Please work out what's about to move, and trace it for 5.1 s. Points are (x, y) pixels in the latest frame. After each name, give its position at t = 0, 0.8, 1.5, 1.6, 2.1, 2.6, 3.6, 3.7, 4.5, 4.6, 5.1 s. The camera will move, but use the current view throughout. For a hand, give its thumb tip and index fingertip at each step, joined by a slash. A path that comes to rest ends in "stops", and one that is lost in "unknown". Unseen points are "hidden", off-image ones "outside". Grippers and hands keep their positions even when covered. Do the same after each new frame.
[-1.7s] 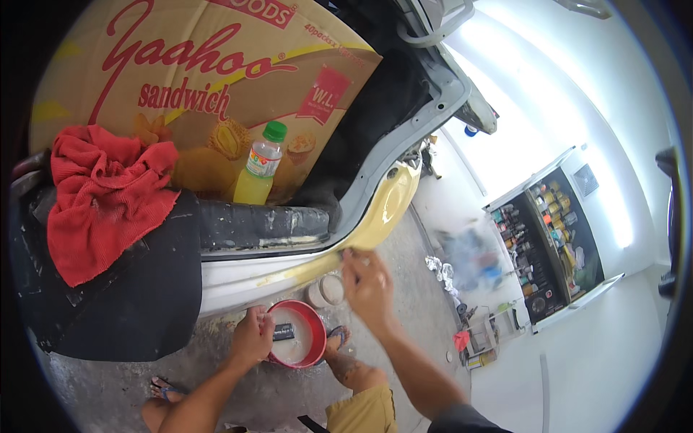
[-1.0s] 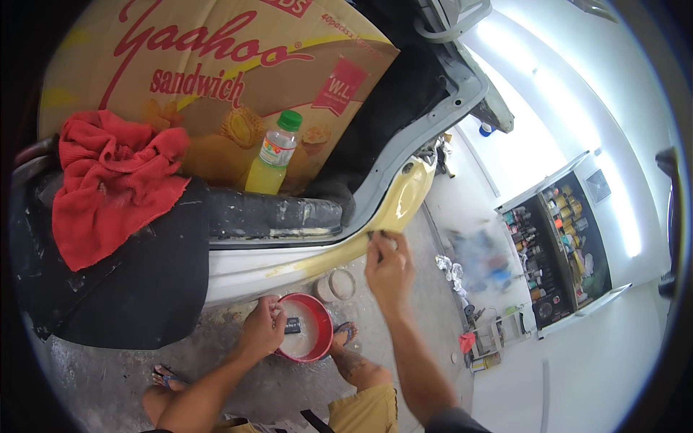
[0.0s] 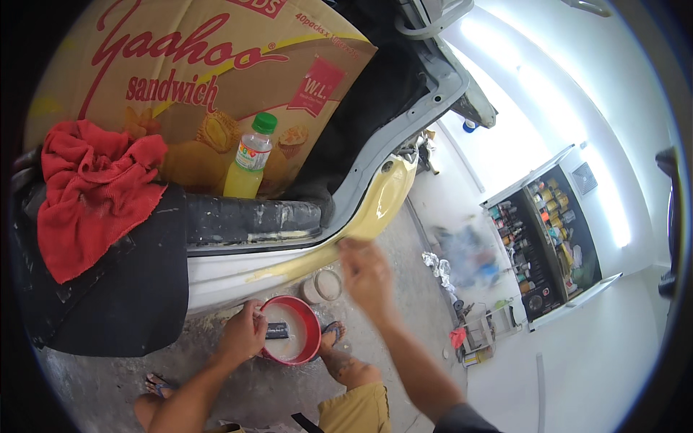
dark sandpaper sheet: (342, 244) (360, 233) (363, 229) (344, 245) (344, 245) (355, 235) (383, 206) (388, 198) (377, 217) (359, 236) (359, 231)
right hand: (344, 254)/(342, 244) (362, 240)/(359, 235) (361, 244)/(359, 232) (349, 253)/(347, 243) (353, 247)/(353, 238) (358, 245)/(355, 236) (380, 219)/(377, 212) (382, 216)/(379, 209) (370, 235)/(368, 230) (357, 246)/(355, 240) (346, 252)/(345, 240)

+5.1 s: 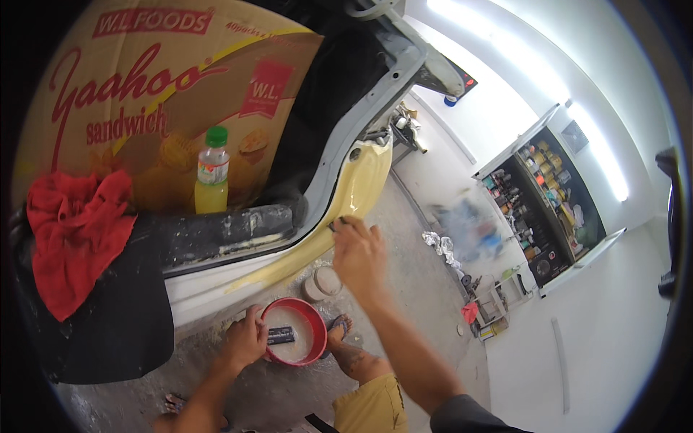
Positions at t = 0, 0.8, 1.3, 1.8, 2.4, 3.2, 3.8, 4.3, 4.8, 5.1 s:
dark sandpaper sheet: (338, 224) (339, 221) (353, 203) (347, 211) (353, 200) (351, 209) (335, 227) (340, 222) (329, 234) (356, 189)
left hand: (265, 327)/(260, 308) (262, 326)/(258, 308) (254, 329)/(249, 308) (251, 325)/(248, 304) (253, 323)/(250, 303) (245, 317)/(247, 304) (248, 321)/(248, 307) stops
right hand: (328, 247)/(325, 235) (331, 244)/(331, 230) (348, 220)/(343, 210) (347, 218)/(341, 212) (354, 210)/(352, 204) (346, 215)/(347, 210) (336, 238)/(335, 226) (336, 240)/(331, 231) (337, 240)/(335, 226) (351, 211)/(347, 201)

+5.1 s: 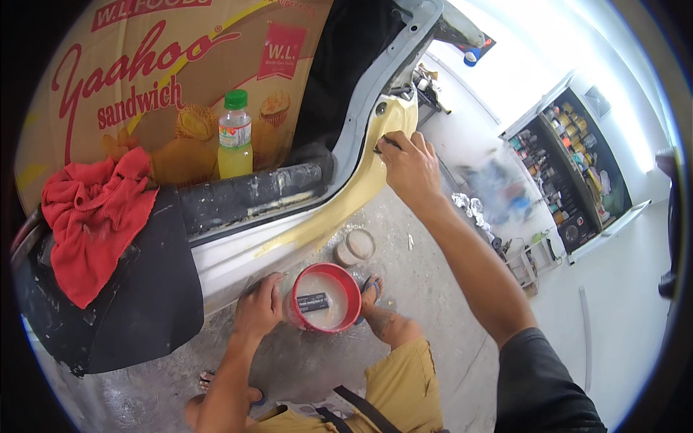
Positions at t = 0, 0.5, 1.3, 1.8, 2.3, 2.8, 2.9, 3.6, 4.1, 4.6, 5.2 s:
dark sandpaper sheet: (384, 145) (380, 171) (360, 225) (360, 241) (359, 252) (359, 261) (389, 226) (379, 181) (391, 165) (382, 172) (390, 160)
left hand: (276, 289)/(277, 276) (274, 288)/(276, 275) (301, 296)/(300, 276) (403, 212)/(384, 169) (388, 223)/(378, 184) (357, 248)/(357, 210) (344, 269)/(343, 238) (310, 296)/(307, 276) (296, 294)/(290, 279) (293, 295)/(285, 279) (289, 293)/(283, 276)
right hand: (381, 168)/(376, 158) (378, 176)/(373, 168) (360, 239)/(359, 228) (312, 317)/(318, 308) (315, 318)/(318, 315) (361, 262)/(357, 254) (386, 233)/(382, 223) (379, 185)/(379, 173) (379, 186)/(380, 180) (374, 186)/(379, 184) (380, 178)/(380, 169)

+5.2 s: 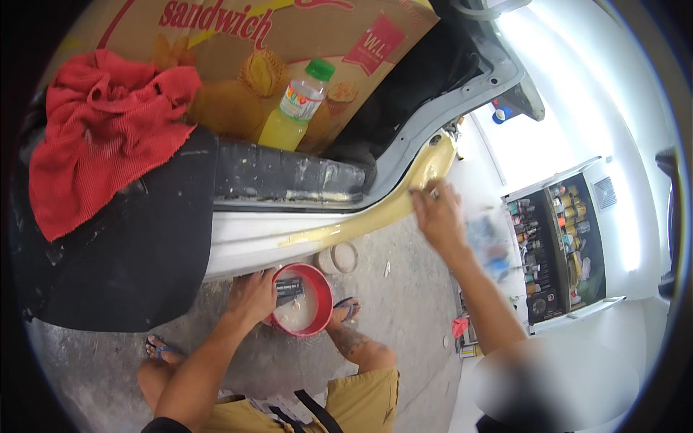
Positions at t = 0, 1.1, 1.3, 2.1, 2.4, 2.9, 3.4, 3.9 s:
dark sandpaper sheet: (421, 191) (406, 201) (432, 155) (397, 204) (380, 223) (388, 221) (395, 219) (402, 217)
left hand: (271, 286)/(269, 267) (270, 281)/(266, 265) (270, 281)/(266, 266) (268, 281)/(265, 267) (288, 293)/(291, 277) (428, 235)/(426, 189) (389, 244)/(402, 200) (292, 308)/(296, 284)
right hand: (407, 204)/(408, 195) (406, 196)/(409, 193) (423, 170)/(430, 173) (404, 196)/(418, 200) (384, 226)/(388, 233) (280, 312)/(280, 311) (310, 306)/(314, 302) (402, 219)/(406, 196)

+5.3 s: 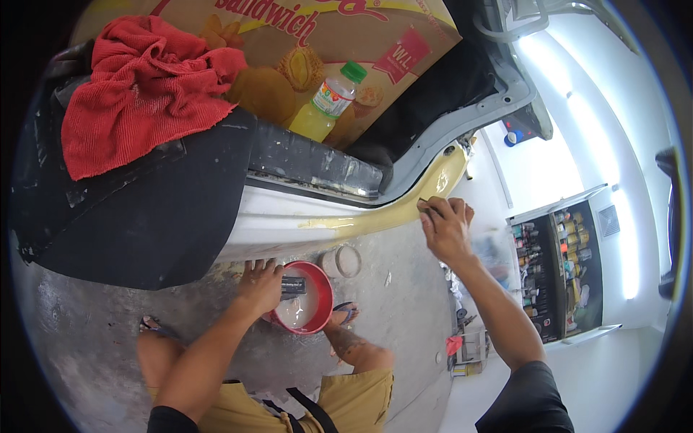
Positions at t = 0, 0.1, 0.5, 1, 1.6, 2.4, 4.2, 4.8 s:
dark sandpaper sheet: (426, 206) (440, 193) (435, 201) (431, 206) (434, 204) (378, 224) (370, 226) (312, 242)
left hand: (273, 286)/(277, 268) (274, 286)/(278, 267) (272, 284)/(275, 265) (277, 283)/(277, 265) (274, 285)/(275, 266) (266, 288)/(262, 271) (267, 295)/(264, 275) (269, 298)/(266, 279)
right hand: (429, 211)/(428, 200) (433, 209)/(433, 199) (432, 211)/(431, 201) (426, 214)/(426, 207) (422, 210)/(424, 201) (373, 227)/(374, 224) (379, 238)/(377, 219) (343, 250)/(333, 224)

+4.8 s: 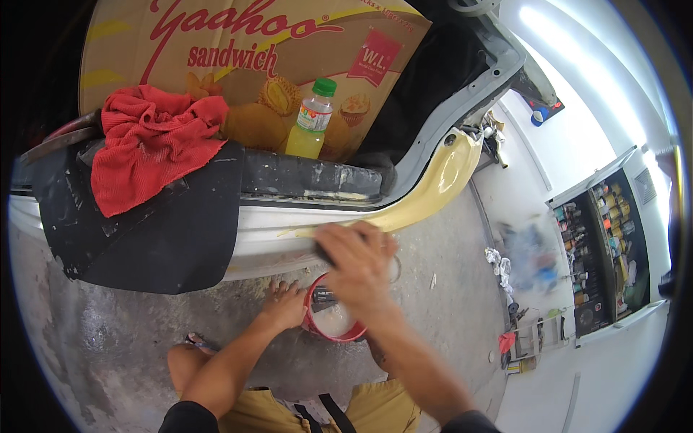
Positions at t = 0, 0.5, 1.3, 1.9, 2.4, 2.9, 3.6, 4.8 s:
dark sandpaper sheet: (324, 250) (392, 228) (413, 214) (387, 296) (360, 283) (374, 257) (405, 194) (393, 176)
left hand: (303, 308)/(300, 291) (298, 306)/(295, 288) (301, 307)/(298, 289) (383, 297)/(375, 292) (361, 289)/(355, 273) (333, 314)/(330, 312) (395, 204)/(410, 190) (382, 181)/(404, 165)
right hand: (356, 255)/(340, 231) (385, 246)/(376, 226) (409, 232)/(400, 214) (389, 286)/(386, 284) (367, 294)/(372, 278) (373, 307)/(378, 295) (386, 293)/(388, 286) (382, 293)/(383, 289)

